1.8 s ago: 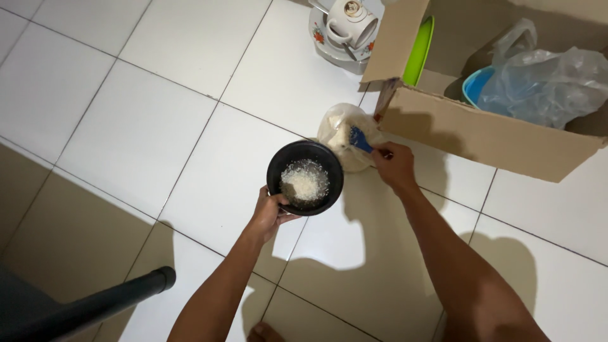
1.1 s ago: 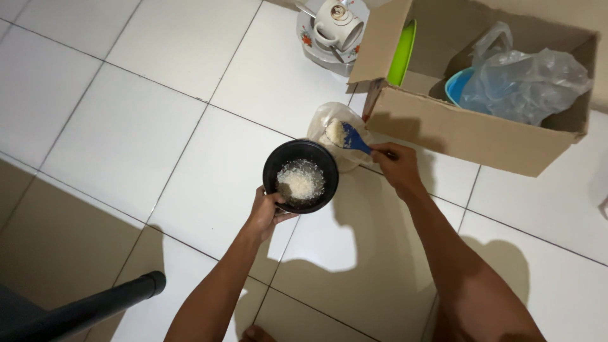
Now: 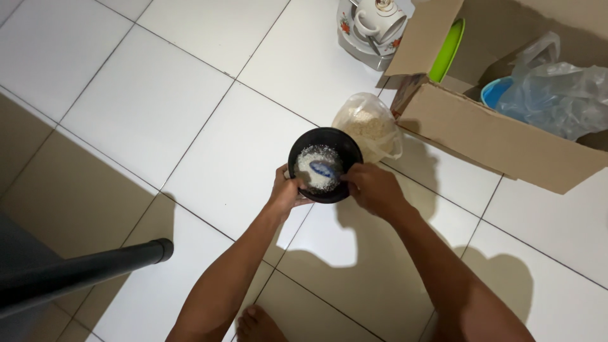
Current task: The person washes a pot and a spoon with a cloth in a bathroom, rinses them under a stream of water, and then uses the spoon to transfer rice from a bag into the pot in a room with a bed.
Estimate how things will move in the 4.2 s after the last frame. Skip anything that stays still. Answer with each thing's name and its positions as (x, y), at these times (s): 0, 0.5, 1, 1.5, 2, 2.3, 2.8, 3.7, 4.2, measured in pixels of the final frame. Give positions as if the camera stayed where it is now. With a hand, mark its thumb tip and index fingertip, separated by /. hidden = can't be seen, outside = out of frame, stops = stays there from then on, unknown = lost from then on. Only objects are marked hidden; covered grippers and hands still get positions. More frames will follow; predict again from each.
blue plastic rice spoon: (332, 172) (391, 133) (372, 131) (381, 134) (381, 137) (365, 146) (358, 147) (383, 137) (377, 139)
right hand: (351, 186)/(344, 178) (410, 149)/(410, 142) (381, 141)/(383, 133) (394, 150)/(393, 144) (401, 157)/(399, 150) (388, 162)/(387, 154) (383, 161)/(384, 153) (396, 150)/(396, 147) (400, 157)/(398, 152)

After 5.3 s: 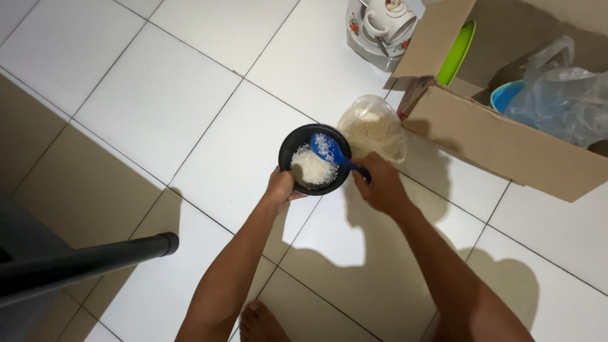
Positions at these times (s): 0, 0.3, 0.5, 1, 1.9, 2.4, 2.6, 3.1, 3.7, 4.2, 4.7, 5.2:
black pot: (314, 160) (317, 159) (316, 160) (308, 141) (286, 122) (282, 124) (281, 125) (284, 120) (289, 119) (296, 118) (298, 116) (290, 119)
blue plastic rice spoon: (339, 158) (331, 162) (332, 160) (316, 138) (296, 130) (292, 131) (292, 133) (299, 114) (338, 98) (411, 52) (424, 34) (402, 38)
left hand: (297, 171)/(297, 165) (296, 170)/(299, 162) (296, 171)/(297, 161) (289, 157)/(288, 144) (267, 141)/(272, 133) (262, 141)/(270, 133) (266, 144)/(271, 133) (271, 141)/(273, 132) (277, 140)/(283, 129) (282, 139)/(286, 125) (283, 135)/(287, 122) (274, 140)/(279, 123)
right hand: (356, 175)/(354, 165) (349, 184)/(347, 174) (349, 184)/(345, 173) (334, 167)/(327, 154) (315, 155)/(309, 140) (317, 157)/(305, 143) (320, 157)/(306, 143) (317, 149)/(314, 134) (351, 128)/(350, 119) (414, 93)/(416, 82) (432, 52)/(436, 34) (376, 62)/(388, 45)

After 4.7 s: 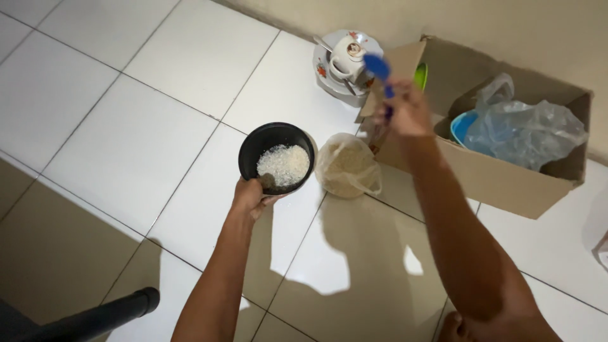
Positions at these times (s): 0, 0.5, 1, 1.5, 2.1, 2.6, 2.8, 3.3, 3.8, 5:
black pot: (276, 159) (269, 162) (271, 170) (272, 179) stops
blue plastic rice spoon: (384, 81) (366, 80) (369, 78) (360, 126) (360, 126) (362, 116) (363, 112) (365, 102) (320, 110) (341, 86)
clear plastic bag of rice: (348, 166) (348, 166) (348, 166) (348, 166) (347, 167) (344, 161) (340, 155) (327, 159) (345, 164) (343, 166)
left hand: (262, 180)/(266, 167) (254, 186)/(258, 168) (256, 190)/(259, 176) (260, 197)/(262, 184) (261, 204)/(262, 191) (325, 163)/(322, 146) (325, 157)/(324, 142) (295, 161)/(295, 150) (297, 158)/(295, 146) (320, 155)/(316, 140)
right hand: (392, 97)/(393, 81) (345, 102)/(354, 86) (345, 100)/(357, 87) (342, 179)/(338, 157) (374, 198)/(373, 191) (348, 135)/(347, 128) (345, 119)/(347, 117) (348, 115)/(351, 116) (315, 138)/(316, 134) (328, 123)/(329, 119)

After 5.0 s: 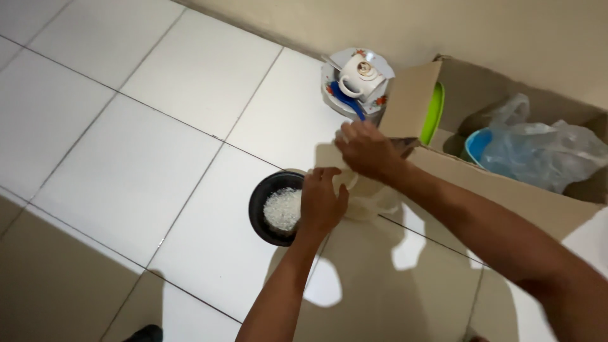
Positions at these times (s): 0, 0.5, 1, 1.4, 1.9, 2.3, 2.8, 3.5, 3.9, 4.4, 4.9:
clear plastic bag of rice: (366, 195) (373, 191) (388, 200) (386, 225) (386, 206) (364, 197) (365, 199) (360, 196) (357, 193) (363, 199) (370, 209)
left hand: (343, 186)/(339, 170) (358, 185)/(358, 170) (364, 190)/(360, 175) (382, 182)/(378, 182) (383, 185)/(386, 195) (368, 169)/(363, 176) (367, 175)/(364, 184) (349, 186)/(348, 178) (337, 173)/(335, 173) (363, 196)/(363, 190) (368, 191)/(365, 196)
right hand: (348, 149)/(349, 145) (406, 221)/(402, 217) (414, 190)/(412, 185) (422, 222)/(427, 220) (396, 172)/(394, 178) (374, 190)/(375, 165) (376, 180)/(377, 175) (386, 205)/(389, 202) (387, 216)/(390, 213) (373, 187)/(373, 187) (379, 176)/(372, 176)

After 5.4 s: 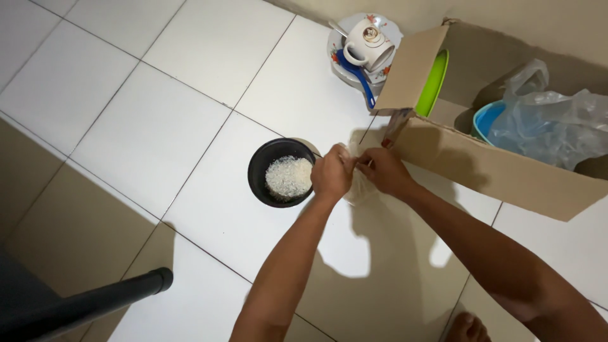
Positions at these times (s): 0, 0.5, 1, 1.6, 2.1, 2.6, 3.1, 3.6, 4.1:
clear plastic bag of rice: (357, 178) (360, 176) (353, 173) (351, 173) (351, 173) (345, 172) (501, 32) (464, 89) (441, 112)
left hand: (355, 158)/(349, 161) (359, 166)/(357, 165) (357, 165)/(357, 167) (344, 163)/(339, 152) (324, 158)/(319, 150) (316, 149)/(310, 146) (393, 35)/(383, 36) (364, 81)/(354, 75) (261, 173)/(231, 170)
right hand: (357, 168)/(361, 166) (362, 167)/(363, 164) (361, 171)/(365, 171) (360, 180)/(365, 166) (353, 176)/(362, 169) (350, 165)/(358, 157) (529, 6)/(537, 16) (474, 74)/(478, 84) (445, 99)/(456, 102)

